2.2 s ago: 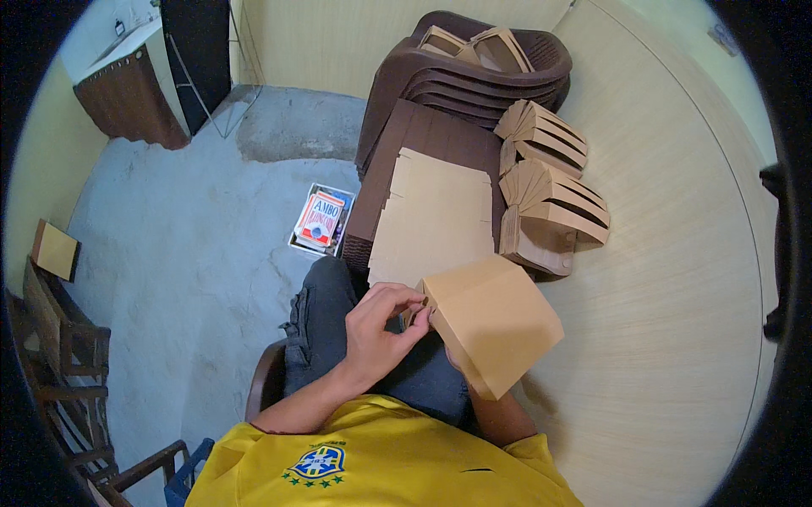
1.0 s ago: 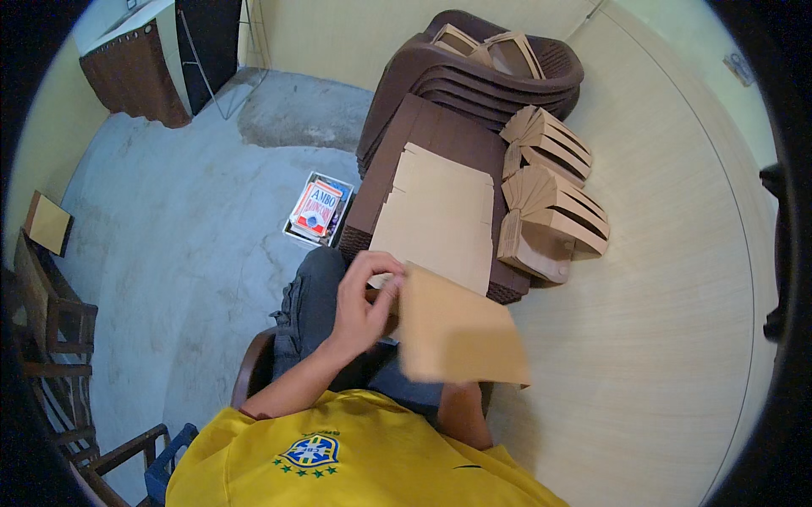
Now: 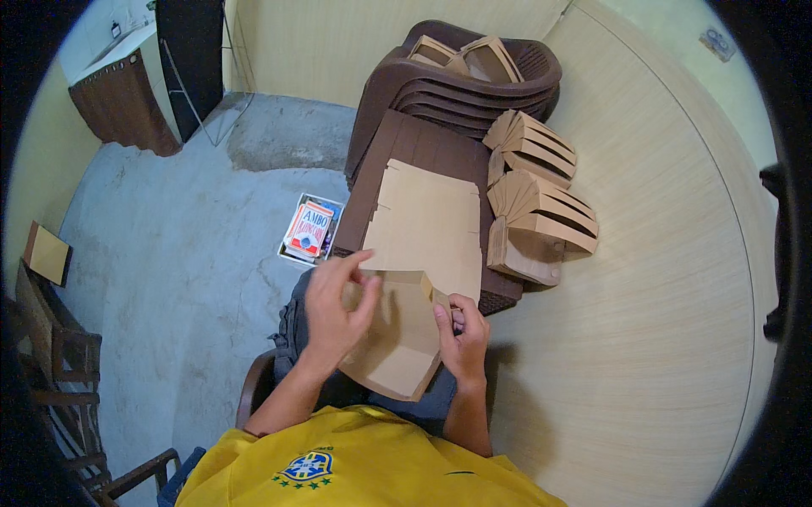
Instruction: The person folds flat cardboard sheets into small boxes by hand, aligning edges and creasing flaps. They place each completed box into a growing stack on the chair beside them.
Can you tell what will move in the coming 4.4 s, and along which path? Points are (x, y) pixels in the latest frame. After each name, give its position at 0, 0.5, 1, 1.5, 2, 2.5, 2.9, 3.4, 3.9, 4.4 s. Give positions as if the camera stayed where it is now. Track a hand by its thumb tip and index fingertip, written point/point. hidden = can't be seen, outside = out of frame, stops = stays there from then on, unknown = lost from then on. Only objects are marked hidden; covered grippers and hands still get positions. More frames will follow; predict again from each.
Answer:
brown cardboard box: (400, 332) (384, 334) (387, 338) (382, 338) (381, 329) (376, 331) (379, 299) (392, 328) (372, 330) (372, 322)
left hand: (374, 280)/(369, 249) (418, 299)/(420, 284) (423, 308)/(422, 292) (422, 310)/(423, 293) (422, 311)/(422, 296) (415, 303)/(413, 287) (411, 264)/(414, 245) (414, 293)/(411, 269) (413, 298)/(407, 279) (400, 289)/(386, 285)
right hand: (436, 309)/(445, 302) (431, 305)/(435, 302) (434, 307)/(437, 306) (437, 309)/(438, 307) (434, 308)/(440, 304) (421, 307)/(426, 299) (419, 269)/(423, 261) (424, 298)/(427, 288) (425, 298)/(426, 290) (409, 299)/(417, 291)

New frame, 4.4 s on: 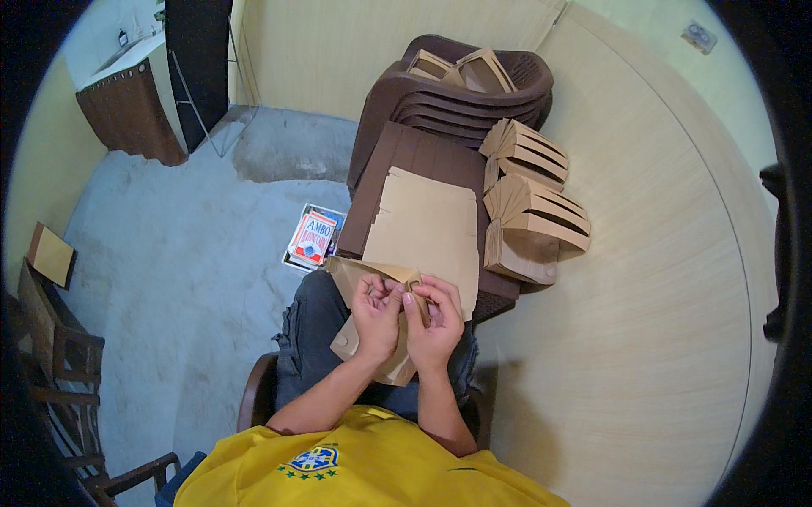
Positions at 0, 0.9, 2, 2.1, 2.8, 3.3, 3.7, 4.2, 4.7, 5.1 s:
brown cardboard box: (373, 317) (445, 255) (388, 265) (386, 266) (374, 254) (366, 258) (365, 258) (356, 280) (362, 277) (361, 268)
left hand: (400, 286)/(386, 283) (412, 329)/(419, 326) (432, 318)/(437, 305) (430, 316)/(433, 304) (412, 302)/(417, 287) (416, 299)/(414, 279) (417, 299)/(414, 279) (413, 297)/(407, 282) (407, 294)/(402, 279) (408, 293)/(409, 288)
right hand: (408, 295)/(416, 287) (463, 293)/(496, 262) (443, 297)/(448, 291) (443, 297)/(447, 291) (427, 297)/(431, 288) (430, 293)/(433, 286) (430, 290)/(434, 285) (425, 296)/(427, 289) (416, 299)/(419, 286) (412, 303)/(420, 286)

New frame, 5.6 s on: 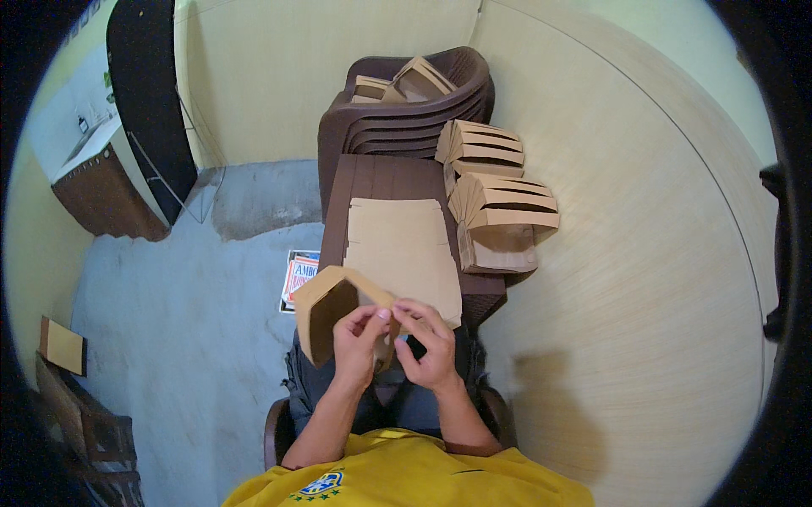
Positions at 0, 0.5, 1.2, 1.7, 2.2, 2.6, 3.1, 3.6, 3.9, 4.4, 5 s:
brown cardboard box: (343, 311) (416, 322) (503, 245) (517, 252) (518, 249) (518, 246) (527, 247) (571, 238) (554, 200) (488, 216) (476, 219)
stack of nested cardboard boxes: (501, 221) (501, 221) (501, 221) (501, 221) (501, 221) (501, 221) (501, 221) (492, 205) (407, 166) (343, 170) (415, 168)
left hand: (384, 310)/(386, 313) (340, 282)/(364, 274) (466, 238)/(466, 219) (480, 235)/(473, 226) (480, 255)/(475, 233) (478, 253)/(469, 227) (473, 276)/(472, 243) (464, 271)/(458, 248) (391, 243)/(375, 228) (339, 242)/(319, 232) (394, 243)/(383, 222)
right hand: (395, 340)/(393, 308) (417, 350)/(462, 300) (533, 250)/(541, 235) (504, 269)/(517, 257) (504, 277)/(504, 277) (505, 278)/(502, 271) (520, 292)/(512, 282) (554, 292)/(542, 273) (537, 258)/(525, 238) (479, 250)/(475, 230) (435, 238)/(431, 223)

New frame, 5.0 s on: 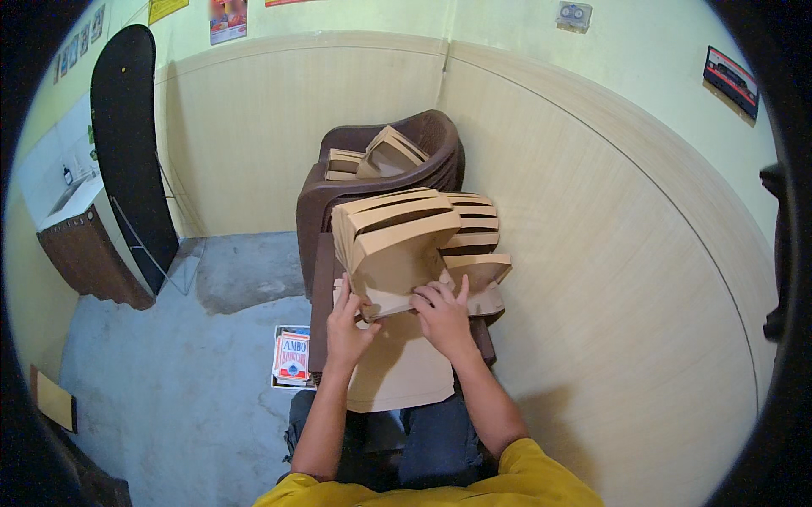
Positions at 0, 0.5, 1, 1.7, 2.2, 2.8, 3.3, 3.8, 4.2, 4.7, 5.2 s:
stack of nested cardboard boxes: (396, 251) (444, 266) (441, 209) (430, 108) (418, 120) (413, 120) (400, 123) stops
flat cardboard sheet: (398, 361) (398, 361) (398, 361) (398, 361) (398, 361) (398, 361) (398, 361) (398, 361) (383, 333) (376, 312) (376, 313)
left hand: (381, 324)/(369, 305) (422, 340)/(417, 324) (410, 308)/(390, 269) (389, 330)/(375, 305) unknown
right hand: (421, 314)/(416, 301) (458, 334)/(460, 318) (459, 285)/(458, 276) (433, 138)/(441, 118) (421, 159)/(428, 127) (419, 166)/(426, 140) (405, 186)/(414, 165) (394, 332)/(390, 306) (412, 399)/(405, 368) (398, 371)/(395, 349) (409, 364)/(405, 346)

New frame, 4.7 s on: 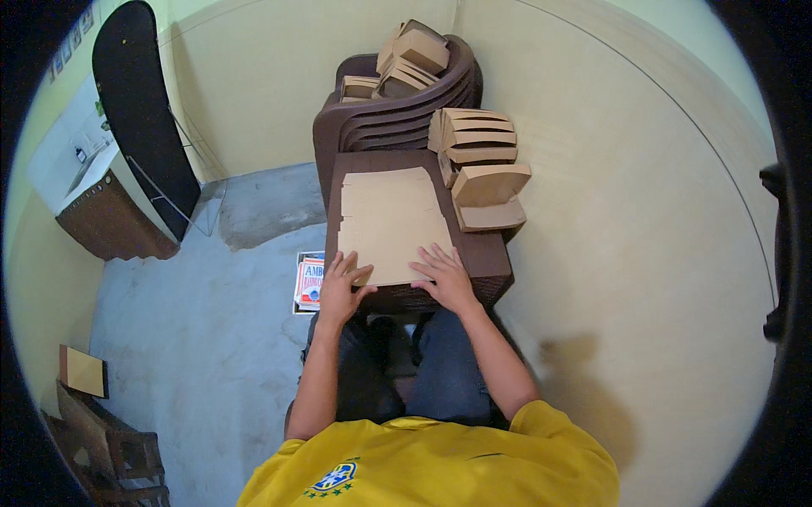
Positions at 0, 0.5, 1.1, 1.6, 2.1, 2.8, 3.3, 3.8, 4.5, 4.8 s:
brown cardboard box: (490, 196) (490, 196) (496, 224) (490, 230) (494, 222) (490, 213) stops
left hand: (374, 288)/(369, 267) (371, 289)/(368, 274) (483, 210)/(482, 185) (458, 211)/(452, 216) (496, 219)/(478, 212) (422, 251)/(409, 225) (371, 293)/(365, 272) (367, 282)/(370, 275) (371, 282)/(371, 275) (365, 277)/(367, 272)
right hand: (413, 285)/(410, 263) (425, 278)/(421, 260) (476, 264)/(478, 256) (481, 278)/(482, 260) (475, 272)/(478, 255) (474, 264)/(478, 237) (419, 288)/(417, 266) (427, 274)/(419, 263) (424, 278)/(415, 268) (429, 269)/(419, 262)

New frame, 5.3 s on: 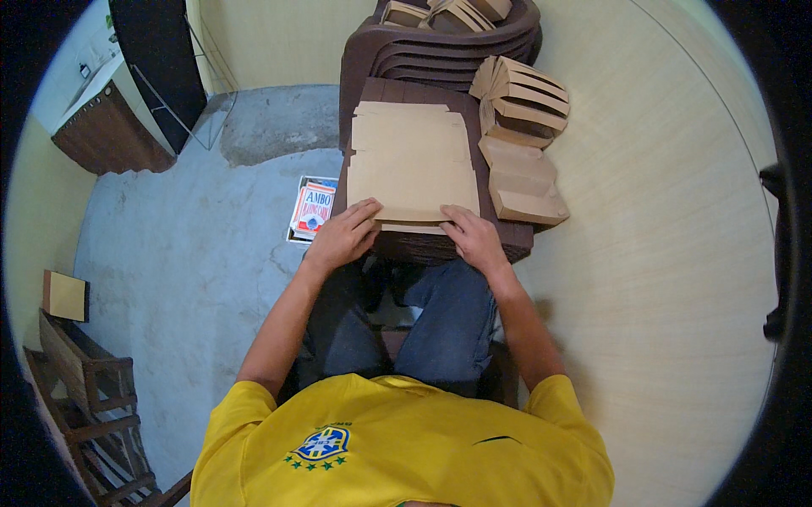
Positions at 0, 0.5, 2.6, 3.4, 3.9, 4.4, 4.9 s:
flat cardboard sheet: (411, 169) (411, 163) (400, 167) (392, 191) (397, 192) (366, 181) (404, 148)
flat cardboard sheet: hidden hidden hidden hidden (475, 216) (450, 205) (462, 197)
left hand: (373, 229)/(376, 220) (366, 232)/(377, 207) (395, 217)/(400, 199) (441, 257)/(441, 240) (404, 200)/(395, 169) (369, 188)/(372, 184) (407, 205)/(405, 200)
right hand: (453, 233)/(444, 222) (455, 223)/(450, 212) (451, 205)/(455, 190) (448, 217)/(453, 205) (472, 197)/(468, 194) (482, 197)/(473, 196) (431, 203)/(446, 189)

